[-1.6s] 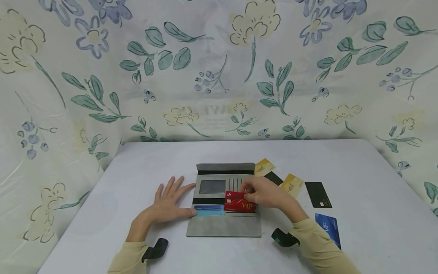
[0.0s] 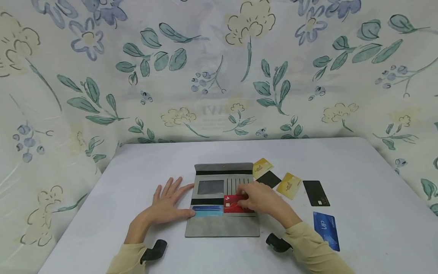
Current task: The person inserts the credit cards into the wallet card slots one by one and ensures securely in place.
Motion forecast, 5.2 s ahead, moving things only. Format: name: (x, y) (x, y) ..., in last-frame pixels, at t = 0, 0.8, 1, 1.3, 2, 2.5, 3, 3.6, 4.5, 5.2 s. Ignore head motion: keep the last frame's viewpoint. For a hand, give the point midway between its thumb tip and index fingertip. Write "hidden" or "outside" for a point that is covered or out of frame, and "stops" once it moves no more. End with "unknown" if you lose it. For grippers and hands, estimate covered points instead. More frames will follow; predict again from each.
right hand: (226, 200) (225, 211) (224, 212) (225, 213) (225, 216) (224, 219) (225, 220) (226, 215) (251, 181) (252, 181)

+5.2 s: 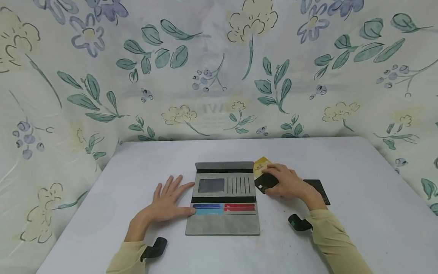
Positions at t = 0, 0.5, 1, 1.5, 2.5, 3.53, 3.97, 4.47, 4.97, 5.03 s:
black VIP card: (267, 182) (267, 182) (268, 182) (269, 182) (274, 185) (275, 183) (273, 181) (254, 185) (240, 201) (240, 202)
right hand: (253, 180) (253, 181) (254, 183) (256, 182) (259, 184) (263, 174) (260, 173) (243, 177) (228, 190) (227, 191)

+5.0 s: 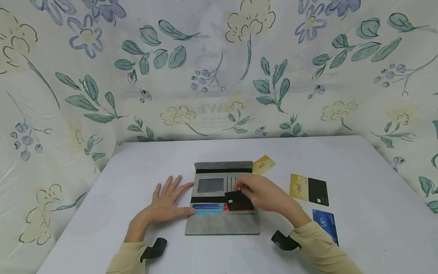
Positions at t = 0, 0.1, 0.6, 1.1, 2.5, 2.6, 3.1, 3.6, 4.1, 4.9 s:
black VIP card: (240, 200) (239, 202) (239, 204) (238, 205) (237, 208) (236, 209) (234, 208) stops
right hand: (227, 189) (226, 191) (225, 197) (224, 196) (224, 201) (224, 202) (224, 218) (224, 216) (224, 214) (224, 212)

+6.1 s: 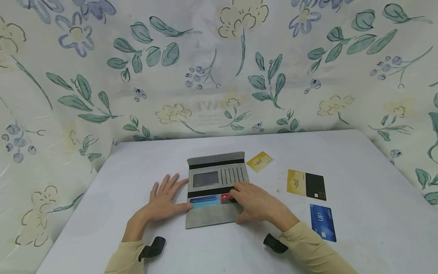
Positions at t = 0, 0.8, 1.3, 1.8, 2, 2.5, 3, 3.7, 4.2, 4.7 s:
right hand: (221, 208) (231, 192) (244, 173) (248, 161) (248, 158) (247, 160) (252, 166) (253, 164) (257, 158) (253, 156)

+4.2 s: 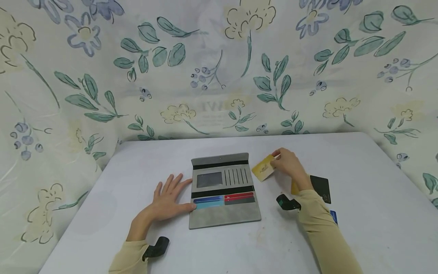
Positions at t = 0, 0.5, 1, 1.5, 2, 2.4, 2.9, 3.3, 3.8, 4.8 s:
gold VIP card: (265, 167) (264, 168) (257, 167) (245, 170) (240, 172) (239, 172) (237, 173) (232, 176) (231, 177) (223, 178)
right hand: (261, 159) (257, 157) (251, 158) (239, 161) (235, 163) (234, 164) (232, 165) (228, 170) (228, 175) (222, 175)

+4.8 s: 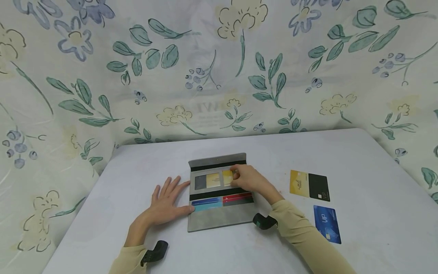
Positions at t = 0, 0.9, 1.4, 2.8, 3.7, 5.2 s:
gold VIP card: (220, 179) (209, 181) stops
gold VIP card: (300, 183) (300, 183) (300, 183) (299, 174) (295, 169) (261, 160)
right hand: (219, 176) (211, 177) (220, 175) (283, 168) (282, 163) (255, 149)

